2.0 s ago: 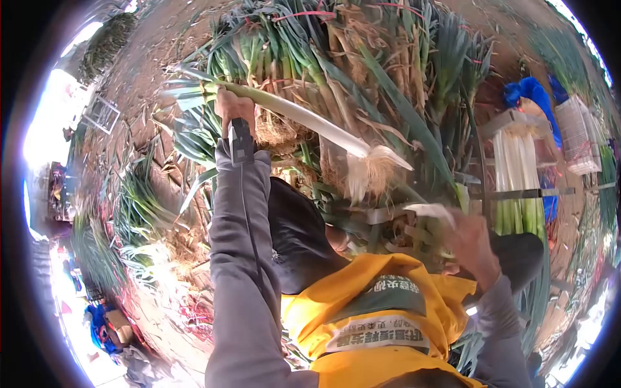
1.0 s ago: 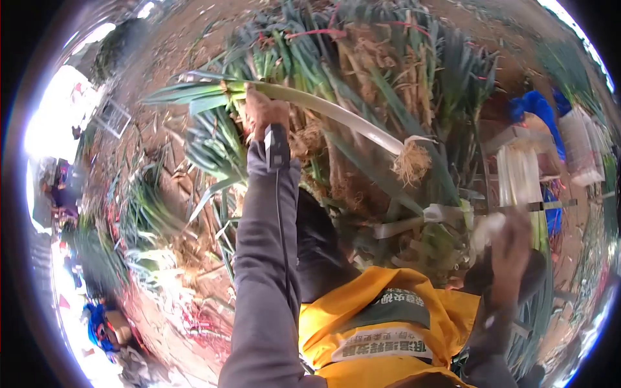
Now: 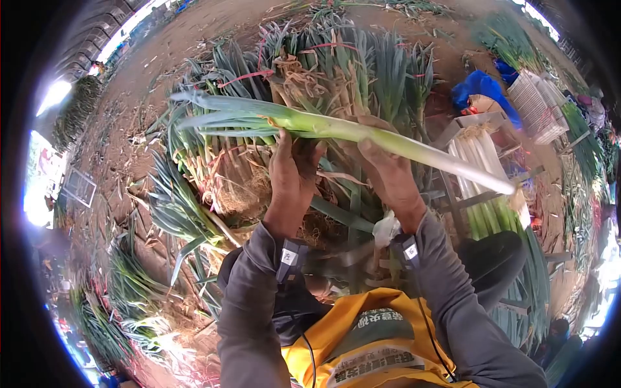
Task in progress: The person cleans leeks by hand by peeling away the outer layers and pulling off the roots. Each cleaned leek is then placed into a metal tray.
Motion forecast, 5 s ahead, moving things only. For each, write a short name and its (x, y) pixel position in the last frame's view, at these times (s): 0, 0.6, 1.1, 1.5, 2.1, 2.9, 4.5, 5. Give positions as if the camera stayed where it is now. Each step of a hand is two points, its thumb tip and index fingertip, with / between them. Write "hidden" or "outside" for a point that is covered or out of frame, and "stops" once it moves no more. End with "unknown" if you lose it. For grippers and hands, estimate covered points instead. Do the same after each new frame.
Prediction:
leek with long white stalk: (340, 129) (555, 116) (564, 210) (516, 204) hidden hidden hidden hidden
bunch of leek peelings and leaves: (383, 242) (383, 242) (383, 242) (383, 242) (383, 242) (386, 254) (415, 164) (401, 161)
left hand: (279, 129)/(299, 123) (265, 129)/(274, 124) (394, 250)/(401, 222) (401, 247)/(410, 226) (392, 247)/(395, 230) (367, 262)/(353, 266) (396, 166)/(392, 162) (382, 155)/(387, 157)
right hand: (368, 141)/(361, 117) (561, 134)/(566, 125) (560, 210)/(564, 206) (500, 212)/(507, 212) (520, 184)/(519, 178) (408, 216)/(424, 206) unknown

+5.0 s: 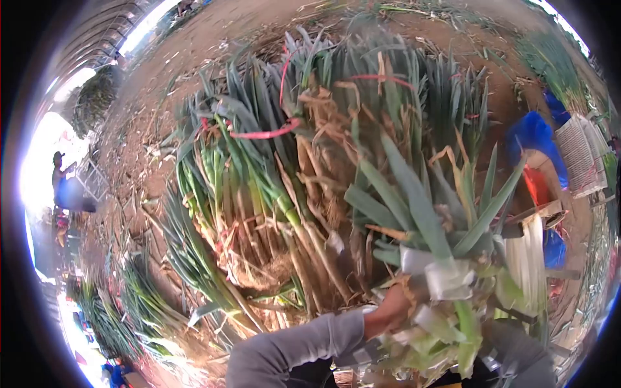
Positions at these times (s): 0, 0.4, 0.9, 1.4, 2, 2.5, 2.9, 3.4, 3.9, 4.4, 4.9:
leek with long drooping leaves: (294, 219) (294, 219) (294, 219) (294, 219) (294, 219) (294, 219) (292, 207) (332, 298) (339, 291) (338, 296) (300, 268)
bunch of leek peelings and leaves: (446, 281) (448, 265) outside hidden hidden hidden hidden hidden hidden hidden hidden
left hand: (429, 291)/(433, 290) (442, 277)/(444, 266) (117, 172)/(133, 171) (310, 244)/(312, 242) (240, 337)/(257, 313) (204, 321)/(210, 314) (218, 292)/(225, 288) (295, 291)/(312, 289) (289, 340)/(307, 316) (299, 385)/(321, 367) (229, 353)/(246, 323)

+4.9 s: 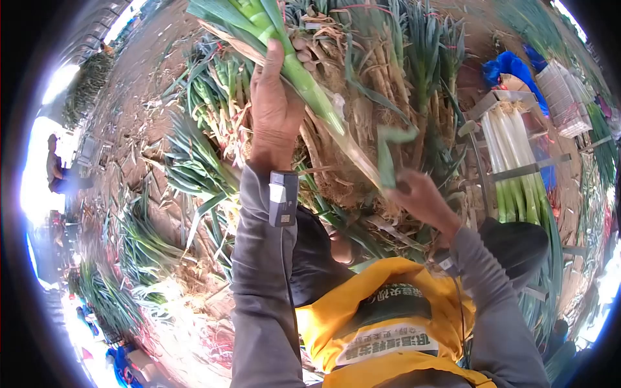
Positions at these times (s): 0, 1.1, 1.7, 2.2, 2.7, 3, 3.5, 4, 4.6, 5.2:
leek with long drooping leaves: (312, 95) (336, 92) (330, 90) (307, 97) (337, 105) (337, 109) (308, 107) (300, 107) (313, 105) (320, 105)
left hand: (272, 43)/(290, 34) (322, 61)/(322, 58) (298, 52)/(306, 47) (270, 67)/(284, 70) (313, 59)/(338, 59) (308, 60)/(332, 58) (280, 59)/(268, 50) (256, 61)/(236, 53) (294, 66)/(286, 62) (297, 59)/(294, 57)
right hand: (386, 195)/(388, 187) (372, 134)/(369, 115) (386, 125)/(388, 121) (423, 228)/(421, 221) (342, 89)/(341, 79) (338, 90)/(339, 81) (360, 131)/(357, 125) (400, 189)/(401, 183) (349, 135)/(353, 127) (360, 147)/(362, 139)

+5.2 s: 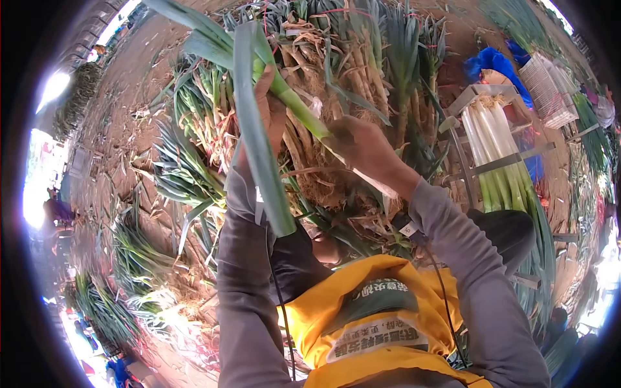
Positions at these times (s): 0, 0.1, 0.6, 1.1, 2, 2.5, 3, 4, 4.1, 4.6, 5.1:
leek with long drooping leaves: (299, 109) (300, 107) (272, 108) (256, 131) (236, 127) (326, 95) hidden (532, 184) (532, 180) (523, 175) (511, 173)
left hand: (271, 66)/(268, 64) (273, 65)/(270, 62) (218, 73)/(210, 63) (207, 102)/(202, 95) (190, 127)/(193, 126) (282, 85)/(298, 82) (265, 64)/(292, 53) (411, 108)/(412, 115) (411, 111)/(411, 118) (416, 118)/(417, 125) (334, 71)/(339, 73)
right hand: (334, 146)/(336, 138) (333, 148)/(334, 139) (376, 192)/(376, 190) (368, 183)/(365, 173) (480, 245)/(476, 253) (346, 105)/(336, 102) unknown

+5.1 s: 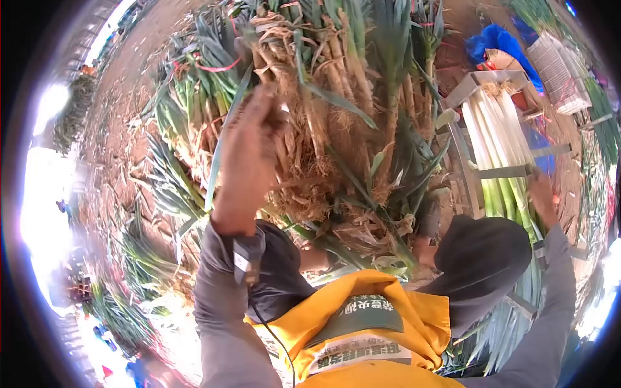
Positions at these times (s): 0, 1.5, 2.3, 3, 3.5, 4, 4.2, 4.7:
leek with thick green top: hidden hidden (256, 150) (268, 198) (230, 164) (200, 153) (190, 161) (216, 147)
left hand: (263, 95)/(276, 91) (176, 142)/(184, 138) (249, 147)/(220, 110) (215, 148)/(239, 90) (183, 123)/(187, 104) (161, 129)/(159, 119) (154, 134)/(156, 123) (183, 115)/(196, 107)
right hand: (529, 171)/(529, 166) (224, 146)/(229, 151) (334, 243)/(322, 211) unknown

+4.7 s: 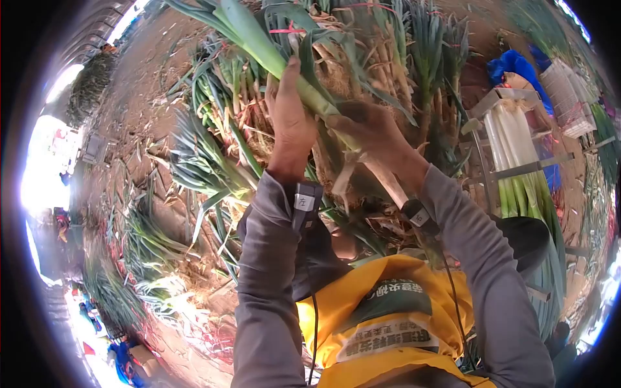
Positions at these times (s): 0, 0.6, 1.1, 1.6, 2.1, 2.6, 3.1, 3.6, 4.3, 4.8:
leek with thick green top: (312, 97) (309, 108) (305, 109) (327, 103) (312, 114) (300, 112) (318, 110) (293, 102) (290, 122) (275, 141)
left hand: (294, 59)/(299, 60) (264, 60)/(276, 52) (285, 62)/(280, 58) (301, 63)/(302, 60) (253, 60)/(284, 50) (250, 61)/(264, 57) (287, 66)/(279, 58) (255, 39)/(248, 38) (250, 93)/(251, 80) (229, 99)/(237, 103)
right hand: (334, 117)/(331, 114) (373, 167)/(371, 164) (392, 166)/(389, 158) (347, 127)/(345, 114) (397, 132)/(392, 135) (381, 166)/(383, 146) (348, 152)/(349, 143) (397, 226)/(401, 219) (383, 200)/(379, 187) (402, 242)/(403, 243)

